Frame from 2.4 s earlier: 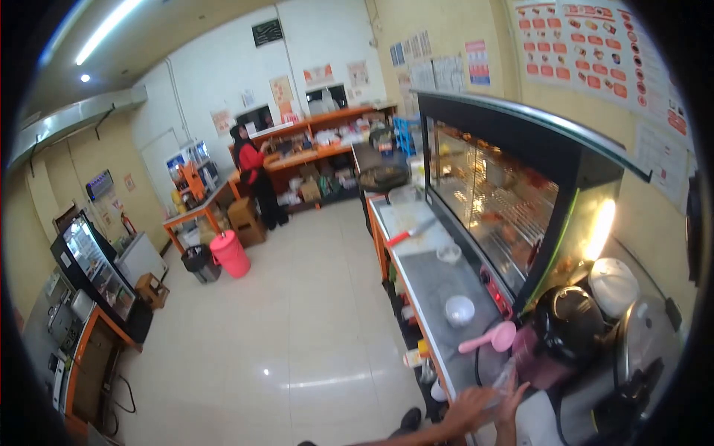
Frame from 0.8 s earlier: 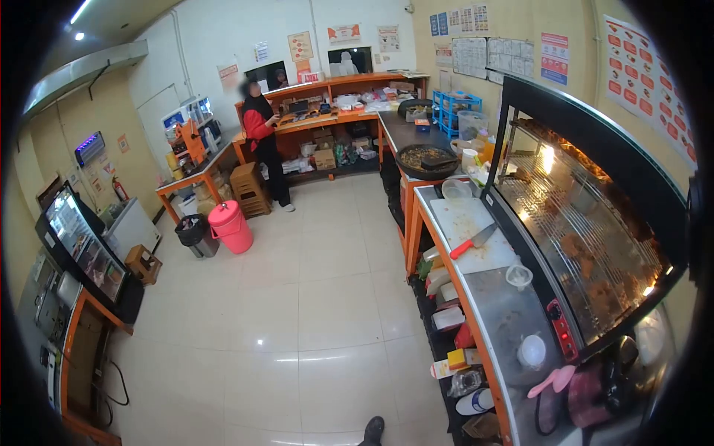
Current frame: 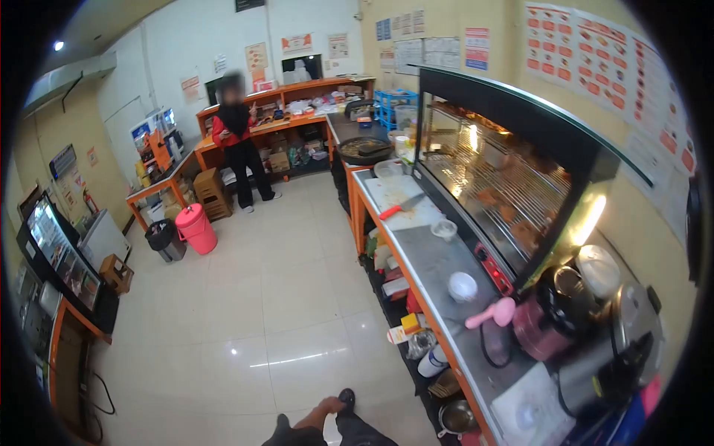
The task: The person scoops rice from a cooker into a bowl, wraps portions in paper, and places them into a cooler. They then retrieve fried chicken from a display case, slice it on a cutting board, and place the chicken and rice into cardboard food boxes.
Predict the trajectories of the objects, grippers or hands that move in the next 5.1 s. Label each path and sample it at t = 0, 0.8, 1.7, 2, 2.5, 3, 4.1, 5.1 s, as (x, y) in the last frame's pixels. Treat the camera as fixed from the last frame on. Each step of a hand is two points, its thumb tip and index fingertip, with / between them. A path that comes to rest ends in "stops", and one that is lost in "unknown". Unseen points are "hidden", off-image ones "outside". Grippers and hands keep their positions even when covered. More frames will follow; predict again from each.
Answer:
left hand: (352, 415)/(343, 416) outside unknown

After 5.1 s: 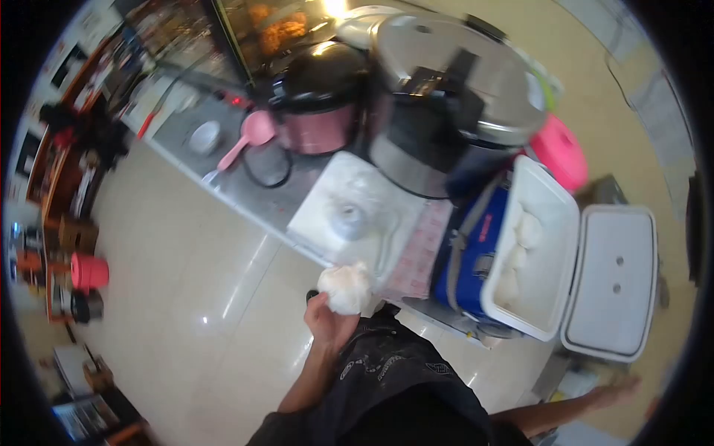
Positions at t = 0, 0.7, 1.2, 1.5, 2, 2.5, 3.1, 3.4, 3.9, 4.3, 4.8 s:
paper-wrapped rice portion: (346, 288) (179, 254) (177, 249) (205, 245) (204, 252) (211, 257) (146, 229) (91, 155) (107, 110) (119, 85) (115, 88)
white, yellow and green food box: hidden (248, 190) (248, 190) (254, 193) (217, 232) (224, 233) (151, 205) (90, 133) (100, 77) (127, 70) (127, 70)
white, yellow and green food box: hidden hidden hidden hidden (239, 186) (240, 186) (150, 184) (134, 161) (123, 109) (128, 96) (101, 78)
white and orange food box: hidden hidden hidden hidden (235, 198) (242, 199) (149, 188) (144, 171) (137, 105) (118, 107) (98, 90)
left hand: (322, 293)/(335, 266) (173, 257)/(178, 242) (169, 238)/(180, 238) (200, 235)/(206, 236) (206, 236)/(212, 242) (212, 241)/(214, 249) (145, 214)/(149, 218) (92, 147)/(94, 151) (100, 88)/(96, 91) (121, 80)/(121, 78) (98, 82)/(99, 76)
right hand: (637, 375)/(642, 372) (345, 246)/(363, 222) (188, 228)/(192, 214) (253, 197)/(259, 179) (219, 233)/(228, 219) (249, 197)/(253, 178) (163, 184)/(171, 165) (142, 182)/(146, 161) (124, 126)/(130, 112) (116, 120)/(124, 110) (101, 84)/(112, 79)

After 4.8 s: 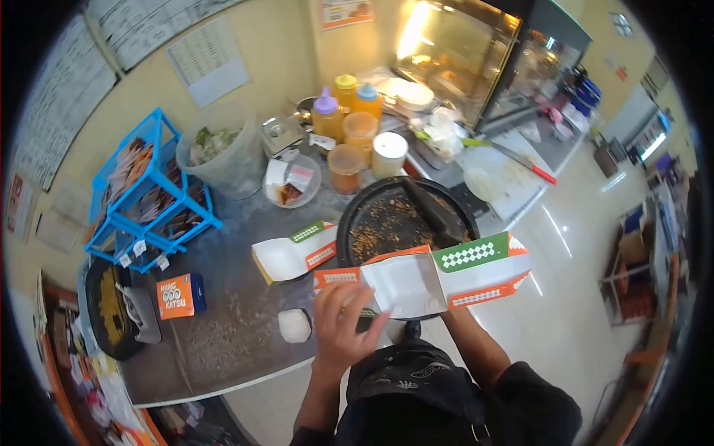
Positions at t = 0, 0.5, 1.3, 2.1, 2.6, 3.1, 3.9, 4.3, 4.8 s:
white, yellow and green food box: (374, 290) (552, 304) (489, 249) (517, 268) (244, 338) hidden hidden hidden hidden
white and orange food box: (469, 273) (550, 327) (523, 227) hidden hidden hidden (490, 192) (490, 192) hidden
orange and blue katsu box: (477, 215) (477, 215) (477, 215) hidden hidden hidden (490, 213) (484, 207) (571, 237)
left hand: (376, 312)/(361, 294) (540, 285)/(538, 282) (493, 237)/(486, 237) (505, 272)/(498, 267) (281, 342)/(270, 345) (507, 283)/(508, 267) (491, 212)/(486, 219) (493, 217)/(490, 219) (577, 249)/(568, 241)
right hand: (404, 290)/(387, 256) (565, 329)/(559, 305) (527, 224)/(520, 218) (534, 296)/(531, 300) (520, 306)/(521, 309) (502, 296)/(501, 298) (521, 248)/(517, 251) (483, 220)/(480, 218) (548, 238)/(536, 245)

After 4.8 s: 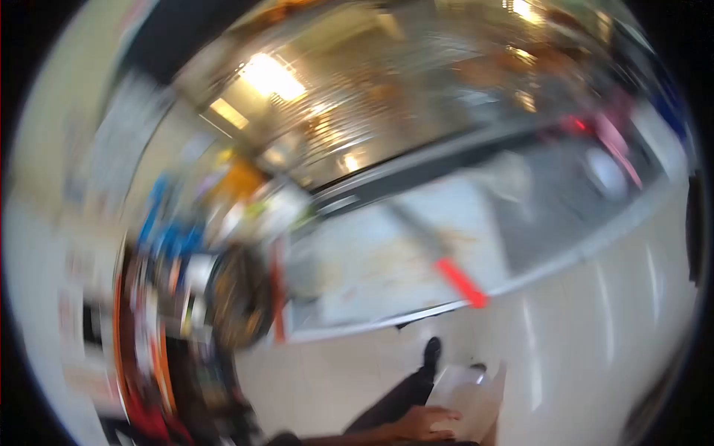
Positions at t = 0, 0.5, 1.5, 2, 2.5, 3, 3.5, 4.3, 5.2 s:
paper-wrapped rice portion: (197, 311) (197, 311) (186, 333) (187, 304) hidden hidden hidden hidden hidden
orange and blue katsu box: (466, 401) (199, 382) (159, 331) (194, 298) (170, 291) stops
left hand: (448, 426)/(449, 403) (217, 391)/(211, 370) (162, 350)/(166, 346) (204, 322)/(205, 321) (195, 305)/(192, 300) (464, 233)/(470, 227) (530, 150)/(537, 152) (589, 158)/(586, 144) (593, 166)/(570, 143)
right hand: (484, 366)/(467, 363) (207, 373)/(210, 367) (189, 337)/(185, 327) (190, 316)/(186, 302) (228, 361)/(231, 353) (407, 343)/(415, 335) (590, 235)/(594, 228) (620, 176)/(622, 159) (611, 157)/(612, 149)

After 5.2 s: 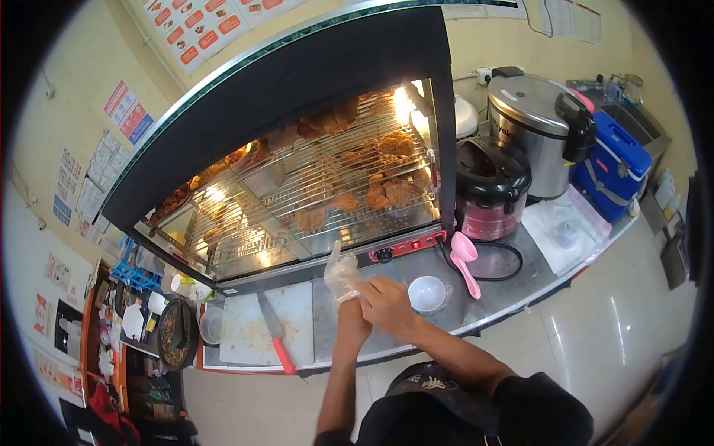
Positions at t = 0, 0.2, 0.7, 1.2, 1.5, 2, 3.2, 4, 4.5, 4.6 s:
sliding glass display case door: (346, 178) (346, 178) (346, 178) (346, 178) (346, 178) (346, 178) hidden (244, 193) stops
piece of fried chicken: hidden hidden hidden hidden hidden hidden hidden (351, 114) (347, 186) (295, 231)
left hand: (370, 301)/(359, 278) (366, 317)/(364, 293) (312, 292)/(331, 268) (311, 265)/(329, 242) (332, 266)/(333, 244) (298, 276)/(317, 248) unknown
right hand: (360, 305)/(360, 299) (347, 304)/(346, 298) (352, 313)/(350, 302) (353, 324)/(345, 316) (351, 336)/(350, 329) (352, 340)/(349, 333) unknown

